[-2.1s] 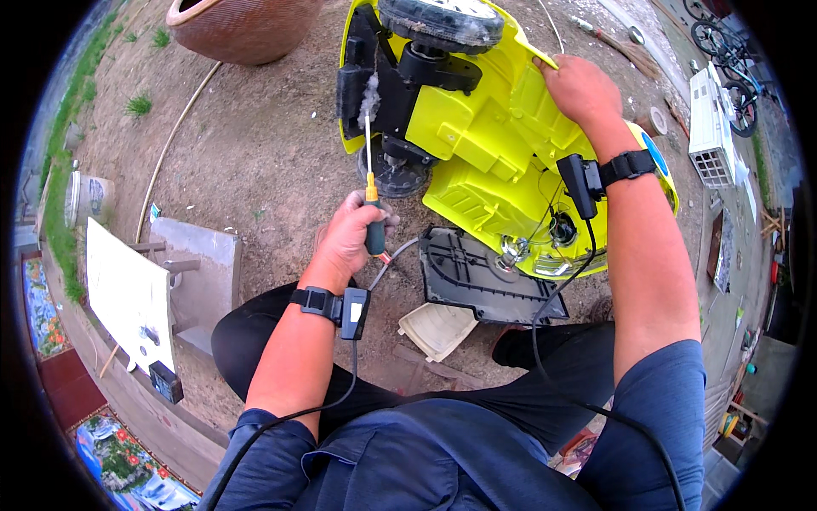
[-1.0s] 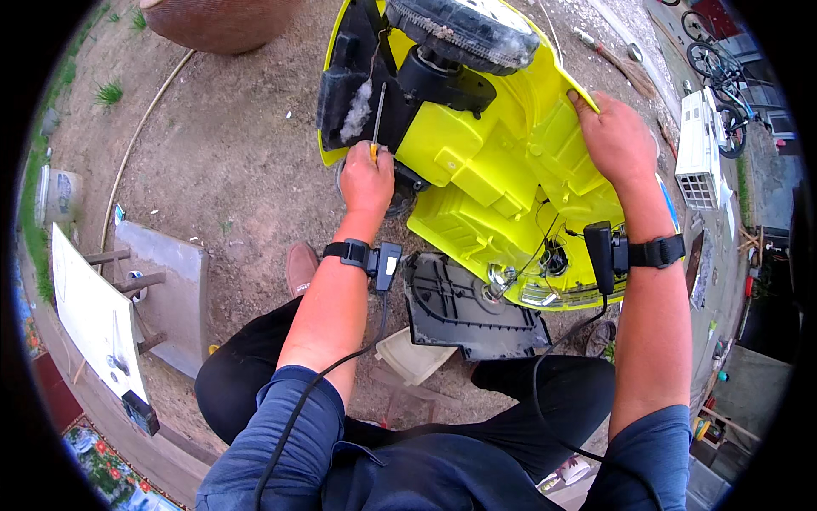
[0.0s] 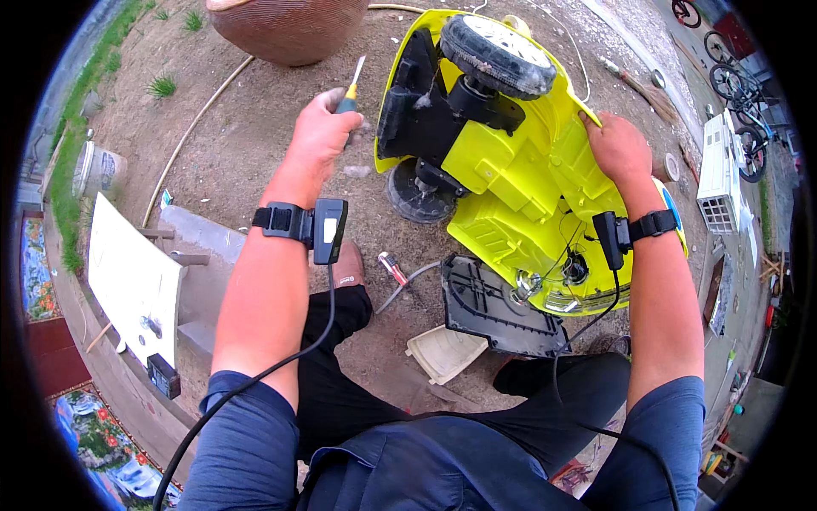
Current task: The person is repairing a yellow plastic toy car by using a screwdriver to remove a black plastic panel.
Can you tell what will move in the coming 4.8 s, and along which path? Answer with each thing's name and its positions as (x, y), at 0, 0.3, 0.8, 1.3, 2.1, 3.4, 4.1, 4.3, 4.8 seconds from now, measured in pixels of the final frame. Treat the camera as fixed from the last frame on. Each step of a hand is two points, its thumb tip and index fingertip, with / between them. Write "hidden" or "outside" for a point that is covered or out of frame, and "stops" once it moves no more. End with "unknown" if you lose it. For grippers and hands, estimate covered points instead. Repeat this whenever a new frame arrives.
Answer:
green and yellow screwdriver: (351, 93) (360, 83) (368, 71) (366, 46) (368, 56) (369, 56) (363, 57) (365, 58) (359, 55)
left hand: (357, 114)/(352, 99) (345, 109)/(345, 79) (349, 98)/(356, 73) (337, 66)/(346, 45) (347, 74)/(332, 57) (340, 70)/(326, 53) (332, 68)/(314, 55) (333, 71)/(313, 57) (324, 68)/(305, 57)

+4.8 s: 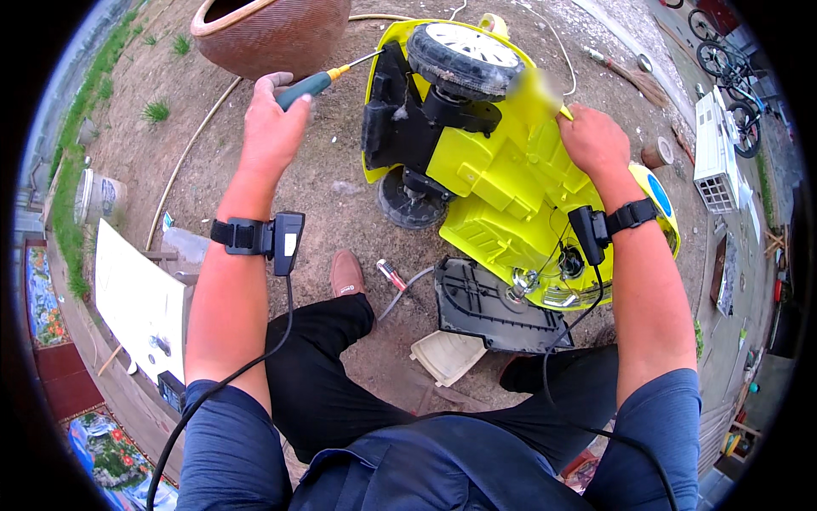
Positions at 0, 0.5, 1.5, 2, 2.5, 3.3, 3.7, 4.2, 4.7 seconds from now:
green and yellow screwdriver: (333, 74) (333, 76) (337, 77) (314, 96) (323, 108) (339, 112) stops
left hand: (301, 91)/(283, 81) (309, 91)/(289, 85) (310, 90)/(293, 83) (272, 102)/(283, 113) (285, 113)/(293, 122) (318, 145)/(319, 119) (328, 136)/(316, 128) (323, 131)/(311, 119) (325, 139)/(332, 124)
right hand: (557, 111)/(570, 122) (557, 111)/(571, 122) (559, 113)/(573, 122) (558, 111)/(571, 122) (559, 113)/(572, 122) (562, 112)/(573, 121) (563, 112)/(574, 121) (561, 110)/(579, 122) (574, 118)/(584, 121)

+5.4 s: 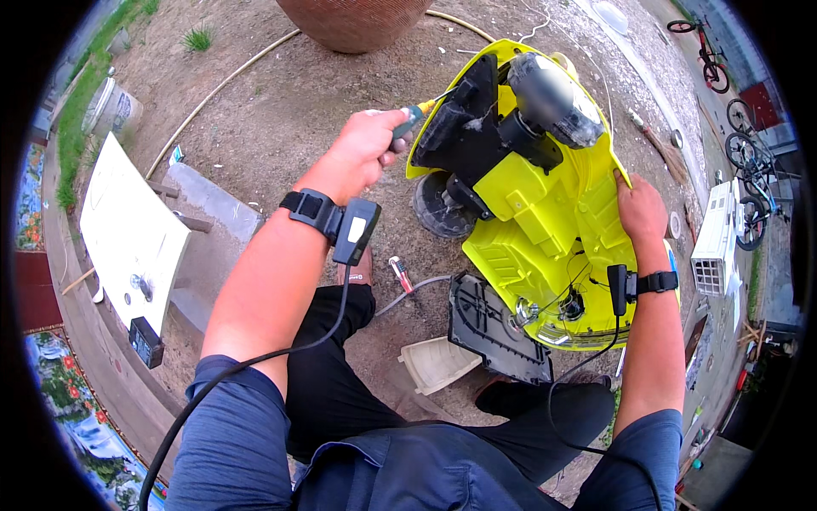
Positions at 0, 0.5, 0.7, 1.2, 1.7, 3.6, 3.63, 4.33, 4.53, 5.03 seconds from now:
green and yellow screwdriver: (424, 109) (421, 94) (424, 101) (424, 99) (422, 101) (416, 99) (418, 100) (409, 98) (415, 99) (417, 99)
left hand: (408, 113)/(407, 124) (403, 109)/(397, 94) (407, 123)/(404, 103) (409, 115)/(395, 96) (399, 120)/(394, 96) (396, 103)/(375, 90) (397, 103)/(376, 94) (389, 105)/(369, 89) (389, 102)/(371, 93) (390, 100)/(377, 98)

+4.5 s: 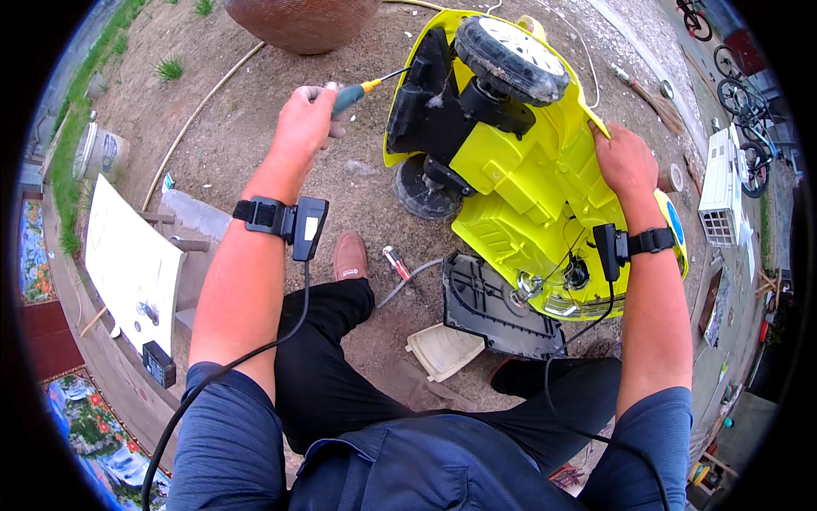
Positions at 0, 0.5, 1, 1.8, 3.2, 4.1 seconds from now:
green and yellow screwdriver: (366, 87) (367, 87) (367, 92) (358, 119) (370, 121) (363, 119)
left hand: (340, 96)/(324, 91) (339, 93)/(329, 94) (340, 96)/(341, 102) (337, 127)/(331, 129) (364, 137)/(348, 128) (349, 135)/(336, 124)

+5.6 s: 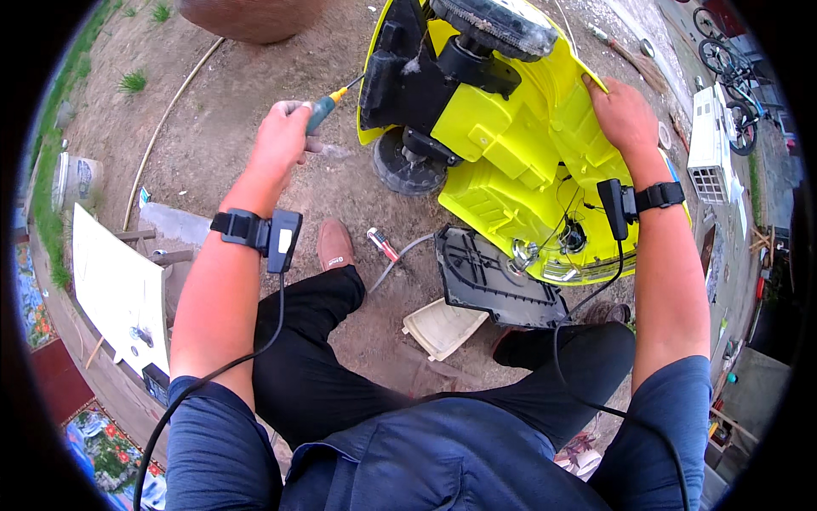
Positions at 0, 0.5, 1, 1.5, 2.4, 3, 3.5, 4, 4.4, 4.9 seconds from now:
green and yellow screwdriver: (333, 97) (328, 97) (332, 98) (330, 99) (329, 101) (318, 106) (315, 133) (321, 127) (326, 124) (331, 122)
left hand: (313, 111)/(299, 105) (310, 114)/(295, 105) (314, 109)/(304, 107) (309, 110)/(303, 110) (310, 110)/(302, 109) (295, 117)/(299, 122) (301, 141)/(295, 141) (308, 137)/(301, 134) (313, 137)/(304, 132) (315, 146)/(326, 133)

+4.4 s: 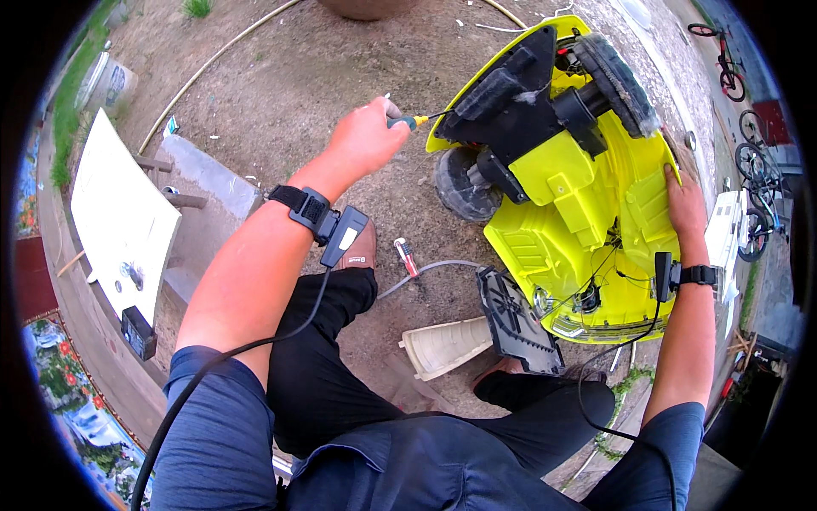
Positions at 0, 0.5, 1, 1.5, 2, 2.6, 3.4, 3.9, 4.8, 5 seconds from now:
left hand: (401, 127)/(390, 119) (400, 137)/(415, 129) (416, 135)/(407, 125) (410, 137)/(402, 125) (402, 134)/(393, 128) (401, 129)/(387, 113) (407, 137)/(390, 118) (405, 130)/(385, 128) (403, 128)/(386, 121) (403, 129)/(383, 119)

